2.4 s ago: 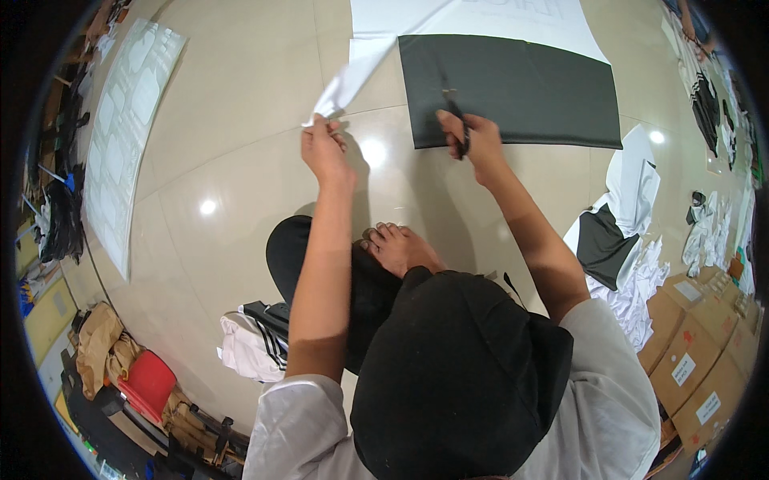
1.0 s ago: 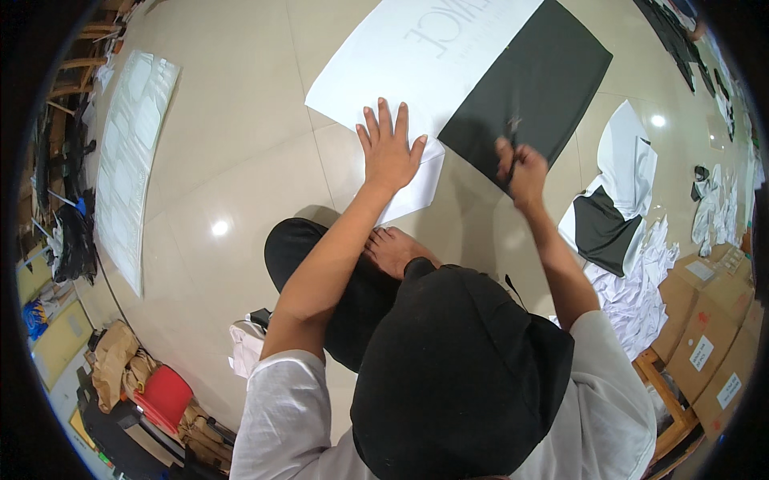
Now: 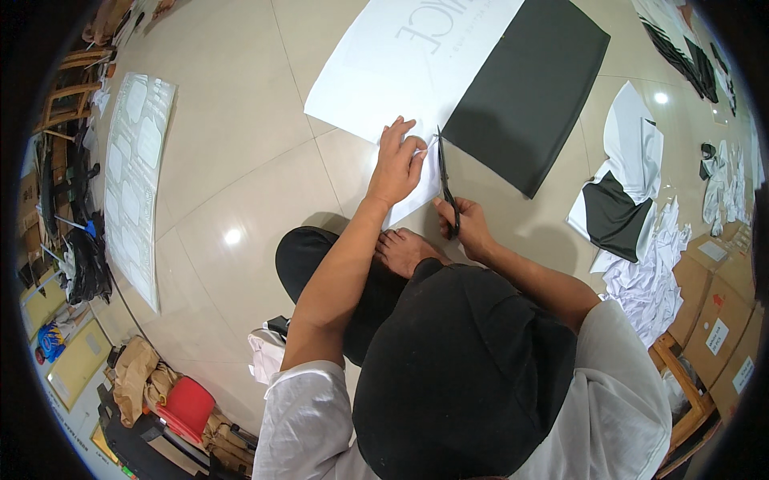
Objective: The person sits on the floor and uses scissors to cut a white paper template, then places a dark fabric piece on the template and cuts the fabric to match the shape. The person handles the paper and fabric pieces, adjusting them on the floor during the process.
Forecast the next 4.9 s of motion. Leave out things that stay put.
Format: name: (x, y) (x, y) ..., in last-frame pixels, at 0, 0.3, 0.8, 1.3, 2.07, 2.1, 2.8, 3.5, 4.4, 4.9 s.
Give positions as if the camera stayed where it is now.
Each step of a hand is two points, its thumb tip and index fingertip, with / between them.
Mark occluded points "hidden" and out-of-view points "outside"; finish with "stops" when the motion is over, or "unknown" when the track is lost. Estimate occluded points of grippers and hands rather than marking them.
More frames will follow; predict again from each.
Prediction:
black scissors: (445, 182) (443, 180) (442, 178) (442, 176) (447, 175) (447, 175) (447, 159) (452, 157) (456, 142) (455, 140)
right hand: (436, 201)/(443, 214) (433, 195)/(438, 209) (431, 193)/(435, 207) (430, 192)/(436, 206) (438, 196)/(445, 205) (438, 196)/(446, 206) (441, 179)/(449, 192) (448, 180)/(456, 189) (456, 165)/(466, 173) (457, 163)/(467, 172)

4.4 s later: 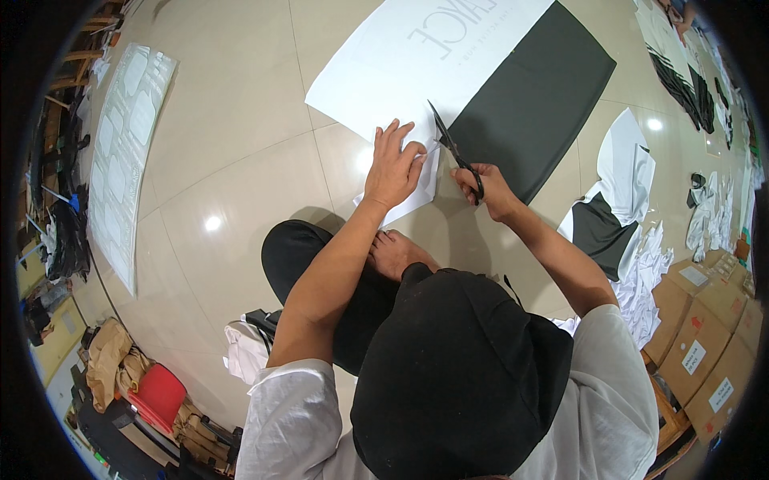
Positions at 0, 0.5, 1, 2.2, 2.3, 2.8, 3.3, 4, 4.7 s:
black scissors: (454, 150) (454, 148) (453, 145) (453, 131) (453, 131) (457, 128) (452, 118) (453, 116) (445, 106)
right hand: (452, 172)/(461, 182) (454, 170)/(462, 180) (455, 170)/(465, 178) (456, 150)/(468, 160) (458, 152)/(470, 160) (462, 152)/(477, 158) (456, 139)/(474, 145) (458, 138)/(476, 143) (451, 126)/(468, 132)

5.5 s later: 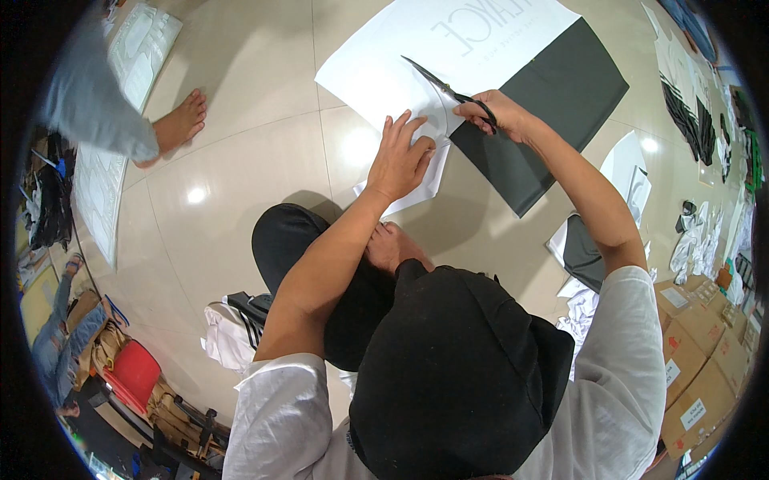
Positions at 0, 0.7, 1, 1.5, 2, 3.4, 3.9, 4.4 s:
black scissors: (451, 92) (447, 86) (442, 83) (442, 81) (432, 72) (422, 63) (413, 58) (398, 49)
right hand: (455, 111)/(473, 119) (452, 104)/(470, 113) (447, 100)/(467, 108) (447, 102)/(466, 107) (436, 91)/(454, 98) (429, 81)/(446, 86) (416, 73)/(436, 79) (395, 63)/(418, 76)

